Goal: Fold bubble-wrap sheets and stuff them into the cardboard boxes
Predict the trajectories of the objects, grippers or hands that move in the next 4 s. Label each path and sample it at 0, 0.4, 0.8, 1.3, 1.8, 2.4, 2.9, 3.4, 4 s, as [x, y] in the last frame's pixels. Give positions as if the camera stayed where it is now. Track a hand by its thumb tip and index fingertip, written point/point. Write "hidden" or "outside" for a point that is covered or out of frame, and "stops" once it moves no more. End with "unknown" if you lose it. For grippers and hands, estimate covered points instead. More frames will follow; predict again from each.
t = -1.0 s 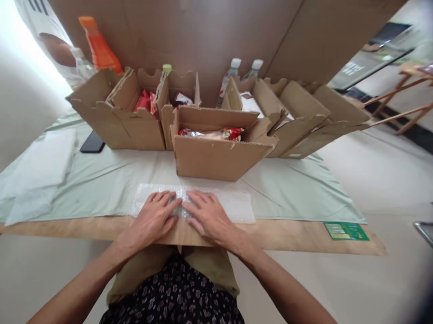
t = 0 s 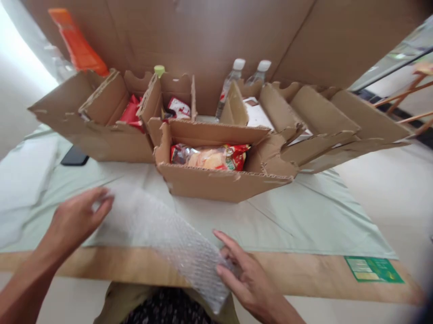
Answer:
bubble-wrap sheet: [166, 238] [146, 238] [133, 207] [132, 208] [133, 223] [133, 226] [134, 229] [131, 256] [169, 253]
left hand: [113, 195]/[114, 196] [140, 230]/[149, 208] [128, 233]/[126, 211] [135, 255]/[136, 241] [125, 248]/[131, 239] [124, 237]/[129, 228] [118, 246]/[118, 232] [125, 261]/[134, 234] [162, 257]/[159, 240]
right hand: [220, 262]/[211, 233] [170, 290]/[163, 281] [150, 217]/[158, 191] [158, 234]/[150, 233] [156, 245]/[148, 237] [150, 238]/[144, 225] [150, 238]/[144, 231] [151, 255]/[146, 248] [181, 259]/[182, 236]

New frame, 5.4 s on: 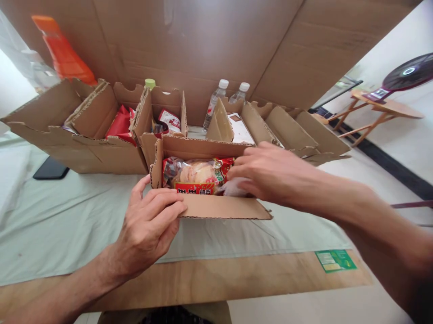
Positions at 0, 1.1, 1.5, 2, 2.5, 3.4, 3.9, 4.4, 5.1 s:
bubble-wrap sheet: [235, 187] [250, 227] [219, 235] hidden hidden hidden hidden hidden hidden
cardboard box with clear cracker bag: [206, 184] [224, 219] [184, 232] [231, 206] [228, 200] [213, 181] [202, 136] stops
cardboard box with dark red pouch: [164, 119] [164, 119] [164, 119] [164, 119] [164, 119] [164, 119] [164, 119] [164, 119] [153, 154]
left hand: [176, 209]/[187, 208] [167, 255]/[158, 220] [141, 254]/[129, 221] [186, 196]/[173, 170] [200, 214]/[187, 185] [190, 206]/[189, 181] [183, 199]/[180, 182] [180, 196]/[178, 182] [124, 181]/[117, 169]
right hand: [230, 180]/[236, 186] [246, 245]/[246, 236] [223, 258]/[226, 241] [248, 254]/[261, 228] [245, 230]/[248, 218] [217, 212]/[232, 199] [202, 183]/[202, 179] [196, 174]/[193, 163] [166, 165]/[164, 169]

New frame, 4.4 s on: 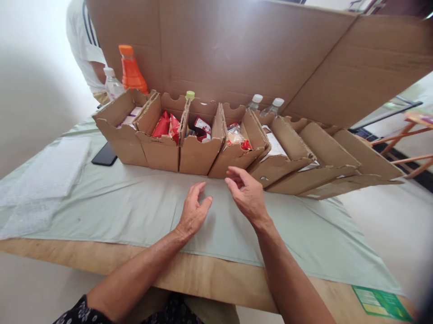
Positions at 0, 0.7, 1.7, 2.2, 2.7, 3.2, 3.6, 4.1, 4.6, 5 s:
cardboard box with dark red pouch: [201, 140] [193, 155] [260, 203] [248, 186] [249, 181] [244, 178] [247, 178] [252, 191] stops
bubble-wrap sheet: [61, 167] [61, 167] [61, 167] [61, 167] [61, 167] [46, 170] [30, 179] [178, 255] [176, 246] [189, 281]
left hand: [209, 196]/[206, 184] [165, 175]/[158, 164] [209, 215]/[209, 196] [203, 207]/[202, 191] [172, 205]/[172, 184] [51, 191]/[56, 187] [24, 183]/[37, 182] [172, 239]/[176, 228] [145, 226]/[145, 221] [148, 237]/[146, 248]
right hand: [227, 177]/[225, 168] [206, 166]/[202, 169] [270, 228]/[273, 221] [255, 217]/[258, 215] [248, 214]/[257, 216] [246, 214]/[257, 215] [245, 214]/[257, 214] [236, 252]/[235, 236] [207, 241]/[207, 237] [223, 245]/[220, 257]

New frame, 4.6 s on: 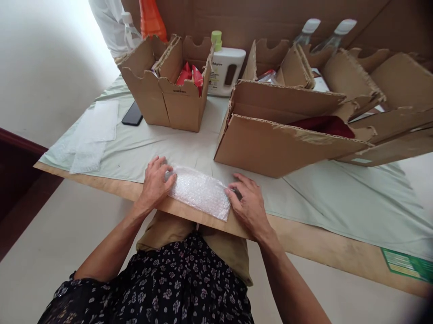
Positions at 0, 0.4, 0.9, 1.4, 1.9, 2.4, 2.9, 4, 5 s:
bubble-wrap sheet: [198, 192] [210, 211] [211, 195] [209, 198] [214, 196] [217, 195] [216, 192] [205, 191] [200, 180]
left hand: [172, 174]/[172, 171] [175, 175]/[174, 186] [181, 187]/[181, 186] [179, 221]/[188, 198] [175, 206]/[184, 202] [190, 188]/[186, 190] [188, 183]/[183, 179] [199, 176]/[205, 163] [194, 197]/[199, 185]
right hand: [228, 189]/[227, 188] [244, 188]/[239, 201] [242, 198]/[240, 190] [242, 228]/[233, 207] [247, 219]/[238, 216] [251, 208]/[250, 208] [245, 192]/[250, 186] [219, 212]/[212, 198] [214, 206]/[204, 201]

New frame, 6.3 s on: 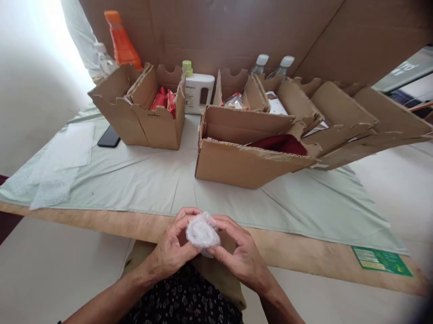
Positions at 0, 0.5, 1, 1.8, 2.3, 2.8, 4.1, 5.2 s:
cardboard box with dark red pouch: [252, 153] [252, 153] [250, 158] [249, 153] [246, 155] [267, 200] [179, 161] [183, 156]
bubble-wrap sheet: [202, 232] [234, 195] [266, 157] [236, 161] [251, 157] [264, 211] [198, 154] [200, 149]
left hand: [205, 243]/[208, 227] [208, 160]/[221, 150] [207, 174]/[214, 170] [204, 176]/[218, 162] [206, 169]/[196, 140] [208, 225]/[199, 187] [190, 240]/[178, 207] [196, 234]/[195, 204]

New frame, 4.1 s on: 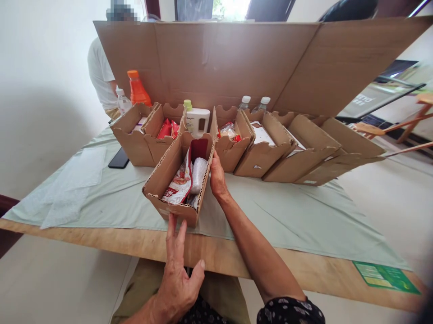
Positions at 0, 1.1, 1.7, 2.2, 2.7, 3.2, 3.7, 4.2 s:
cardboard box with dark red pouch: [183, 180] [187, 175] [196, 164] [199, 144] [198, 140] [188, 133] stops
bubble-wrap sheet: [199, 174] [200, 169] [205, 157] [206, 135] [205, 131] [201, 131] stops
cardboard box with red snack bags: [164, 131] [164, 131] [164, 131] [164, 131] [164, 131] [164, 131] [157, 151] [216, 206]
left hand: [194, 255]/[183, 221] [199, 250]/[197, 218] [205, 228]/[206, 202] [207, 193]/[207, 174] [207, 187]/[208, 170] [160, 191]/[161, 182] [132, 182]/[127, 175] [136, 205]/[142, 194]
right hand: [214, 158]/[208, 144] [212, 167]/[208, 149] [220, 166]/[209, 167] [220, 167]/[210, 169] [217, 167]/[210, 170] [182, 161]/[181, 149] [163, 161]/[159, 163] [277, 224]/[278, 198]

